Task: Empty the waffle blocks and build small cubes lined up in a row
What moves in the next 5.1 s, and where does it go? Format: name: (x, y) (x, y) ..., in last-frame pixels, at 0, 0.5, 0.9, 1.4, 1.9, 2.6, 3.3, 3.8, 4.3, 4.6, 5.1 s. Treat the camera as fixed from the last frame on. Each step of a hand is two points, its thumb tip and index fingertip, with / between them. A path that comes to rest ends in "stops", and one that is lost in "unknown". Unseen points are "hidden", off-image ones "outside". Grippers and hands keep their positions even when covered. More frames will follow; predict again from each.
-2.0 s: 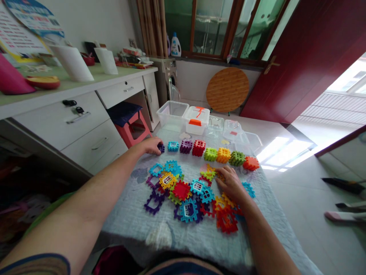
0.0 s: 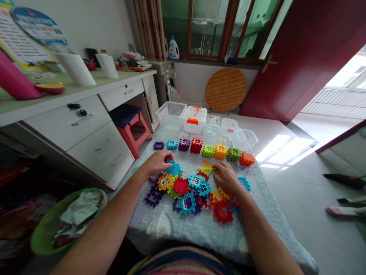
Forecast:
light blue solid waffle block: (174, 168) (181, 169) (180, 170) (183, 170) (182, 170) (182, 170) (182, 170) (186, 172) (185, 166) (172, 144) (173, 141)
left hand: (171, 165)/(173, 162) (185, 174)/(187, 169) (175, 170)/(179, 162) (178, 161)/(181, 159) (173, 172)/(180, 160) (172, 174)/(180, 166) (173, 173)/(180, 163) (181, 177)/(188, 172) (181, 174)/(187, 166) (171, 152)/(173, 144) (172, 146)/(174, 140)

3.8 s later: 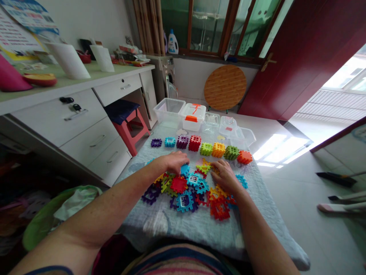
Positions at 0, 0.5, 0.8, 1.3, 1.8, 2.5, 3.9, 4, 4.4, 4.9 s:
light blue solid waffle block: (184, 170) (183, 164) (170, 142) (171, 138) stops
light blue open-frame waffle block: (153, 164) (153, 164) (153, 164) (153, 164) (153, 164) (153, 163) (175, 162) (177, 164) (174, 161) (174, 161)
light blue waffle block with white window: (193, 179) (193, 179) (193, 179) (193, 179) (193, 179) (193, 179) (193, 179) (193, 179) (194, 178) (181, 157)
left hand: (178, 174)/(186, 170) (178, 171)/(185, 164) (169, 149)/(171, 141) (169, 144)/(171, 137) (168, 146)/(173, 139) (152, 159)/(155, 158) (173, 166)/(177, 165) (181, 170)/(184, 167) (190, 186)/(198, 175) (178, 165)/(186, 154)

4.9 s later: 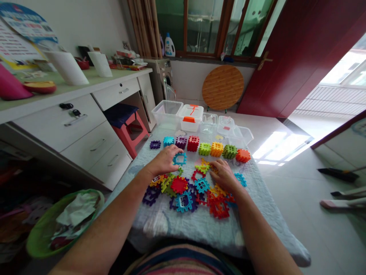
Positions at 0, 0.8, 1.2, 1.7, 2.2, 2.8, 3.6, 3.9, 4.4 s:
light blue open-frame waffle block: (173, 162) (174, 161) (173, 152) (171, 162) (173, 159) (183, 166) (184, 167) (183, 168) (168, 141)
light blue waffle block with white window: (180, 158) (182, 169) (182, 169) (182, 169) (182, 169) (182, 169) (184, 169) (184, 169) (168, 143)
left hand: (177, 166)/(184, 155) (168, 166)/(173, 164) (170, 150)/(172, 150) (172, 169)/(174, 158) (174, 167)/(178, 155) (178, 173)/(188, 165) (178, 172)/(186, 167) (180, 173)/(185, 168) (168, 148)/(171, 140)

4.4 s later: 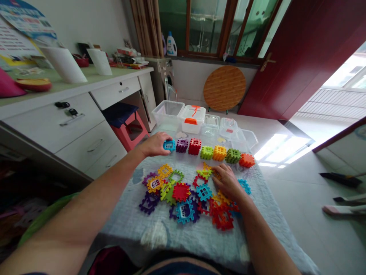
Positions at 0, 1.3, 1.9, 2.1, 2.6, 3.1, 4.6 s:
red solid waffle block: (181, 192) (181, 192) (183, 181) (186, 169) (190, 176) (185, 170) (185, 170)
red open-frame waffle block: (200, 182) (200, 182) (200, 182) (200, 182) (200, 182) (200, 182) (207, 171)
yellow four-pane waffle block: hidden hidden hidden (188, 175) (188, 190) stops
left hand: (168, 151)/(172, 143) (173, 166)/(179, 152) (186, 184)/(186, 185) (189, 173)/(190, 173) (192, 173)/(191, 174) (183, 164)/(186, 160) (166, 162)/(167, 160)
right hand: (214, 177)/(211, 171) (213, 177)/(211, 172) (214, 177)/(211, 171) (214, 174)/(210, 170) (203, 178)/(200, 179) (203, 177)/(204, 175) (206, 177)/(208, 167)

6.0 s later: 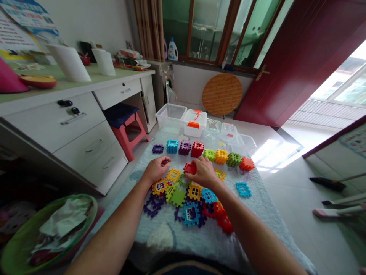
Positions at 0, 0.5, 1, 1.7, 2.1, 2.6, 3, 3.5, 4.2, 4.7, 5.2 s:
red solid waffle block: (190, 170) (199, 145) hidden hidden hidden hidden hidden hidden hidden hidden hidden
red open-frame waffle block: (190, 167) (199, 143) stops
yellow four-pane waffle block: (195, 192) (195, 192) (195, 192) (195, 192) (195, 192) (195, 192) (198, 184) (207, 172) (208, 177) (209, 175) (210, 174)
yellow open-frame waffle block: (174, 176) (174, 176) (174, 176) (174, 176) (174, 176) (174, 176) (172, 175) (171, 162) (177, 175) (177, 174) (194, 176)
left hand: (170, 165)/(171, 163) (170, 164)/(171, 162) (170, 165)/(171, 163) (173, 172)/(173, 168) (172, 172)/(173, 169) (174, 173)/(174, 170) (174, 178)/(173, 172) (170, 161)/(170, 162) (174, 172)/(177, 166) (177, 182)/(180, 167) (191, 183)/(198, 165)
right hand: (187, 174)/(192, 166) (199, 149)/(200, 141) (202, 151)/(203, 140) (214, 178)/(213, 174) (208, 177)/(207, 174) (198, 190)/(199, 181) (198, 184)/(199, 186) (210, 176)/(205, 171) (212, 185)/(205, 170) (209, 182)/(206, 170) (210, 182)/(206, 170)

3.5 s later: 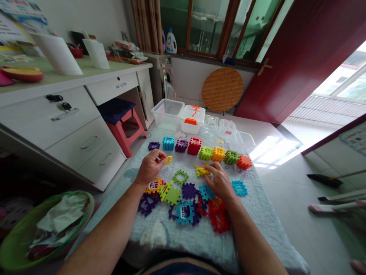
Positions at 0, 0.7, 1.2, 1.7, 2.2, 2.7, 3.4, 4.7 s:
yellow four-pane waffle block: (203, 171) (204, 176) (204, 175) (205, 173) (193, 178) (192, 179) (192, 180) (222, 149)
yellow open-frame waffle block: (166, 160) (172, 173) (173, 172) (190, 175) (191, 179) (191, 180) (191, 181) (222, 151)
left hand: (165, 159)/(165, 159) (170, 170)/(172, 164) (173, 180)/(176, 165) (186, 182)/(194, 163) (170, 165)/(168, 157) (169, 165)/(169, 160) stops
right hand: (207, 174)/(202, 169) (208, 183)/(202, 168) (205, 180)/(203, 168) (207, 180)/(203, 168) (194, 186)/(190, 172) (191, 187)/(190, 174) (191, 188)/(190, 176) (223, 154)/(222, 145)

